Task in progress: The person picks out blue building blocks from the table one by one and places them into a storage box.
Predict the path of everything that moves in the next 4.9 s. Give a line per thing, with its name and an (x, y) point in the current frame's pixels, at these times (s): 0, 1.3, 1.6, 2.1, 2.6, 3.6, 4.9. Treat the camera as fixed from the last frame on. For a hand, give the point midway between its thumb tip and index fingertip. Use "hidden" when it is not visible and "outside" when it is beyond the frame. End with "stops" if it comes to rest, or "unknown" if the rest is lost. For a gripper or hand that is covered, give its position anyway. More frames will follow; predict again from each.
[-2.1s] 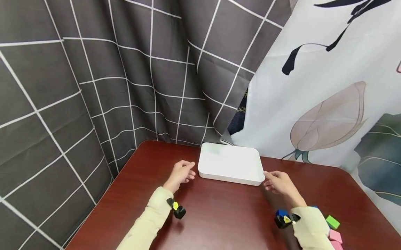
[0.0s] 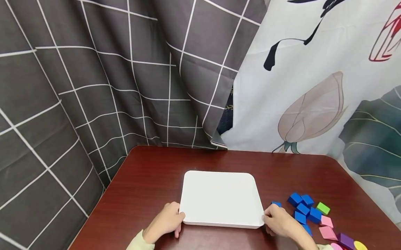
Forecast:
blue cube block: (276, 206) (275, 207) (276, 205) (265, 194) (249, 190) (222, 206) (224, 207)
right hand: (268, 225) (277, 208) (278, 204) (267, 196) (251, 192) (226, 210) (293, 197)

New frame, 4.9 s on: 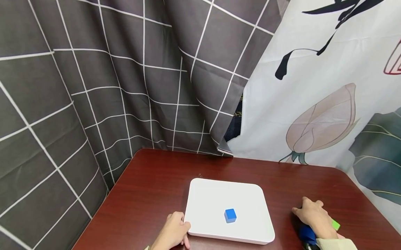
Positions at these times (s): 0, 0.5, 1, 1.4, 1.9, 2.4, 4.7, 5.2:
blue cube block: hidden hidden (292, 206) (277, 195) (253, 197) (242, 195) (240, 202) (240, 202)

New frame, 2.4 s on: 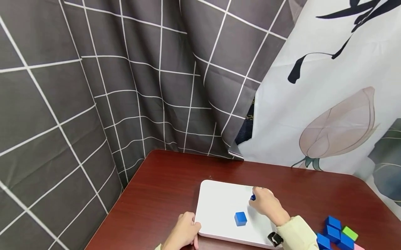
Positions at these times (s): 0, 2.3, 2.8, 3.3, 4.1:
blue cube block: (333, 224) hidden hidden (296, 197) (234, 184)

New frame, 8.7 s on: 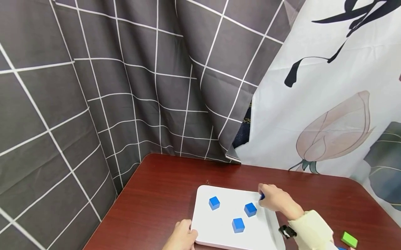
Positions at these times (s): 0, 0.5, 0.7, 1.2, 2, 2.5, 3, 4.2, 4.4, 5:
blue cube block: (263, 197) (236, 199) (232, 203) (232, 206) stops
blue cube block: hidden hidden hidden hidden hidden hidden hidden (310, 227) (297, 222) (264, 219)
right hand: (265, 202) (237, 204) (234, 208) (234, 210) (288, 210) (332, 244) outside (309, 230) (296, 226) (265, 223)

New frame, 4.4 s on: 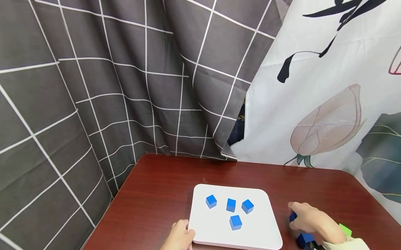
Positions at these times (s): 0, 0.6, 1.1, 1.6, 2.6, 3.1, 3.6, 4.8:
blue cube block: (293, 217) (261, 215) (253, 225) (257, 227) stops
blue cube block: (306, 240) (306, 240) (306, 240) (306, 240) (306, 240) (303, 238) (302, 236) (238, 209)
right hand: (292, 221) (261, 219) (255, 228) (252, 227) unknown

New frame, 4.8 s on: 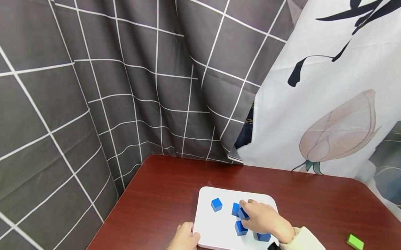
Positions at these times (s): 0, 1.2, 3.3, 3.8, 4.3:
blue cube block: (244, 213) (227, 231) stops
right hand: (245, 217) (232, 235) unknown

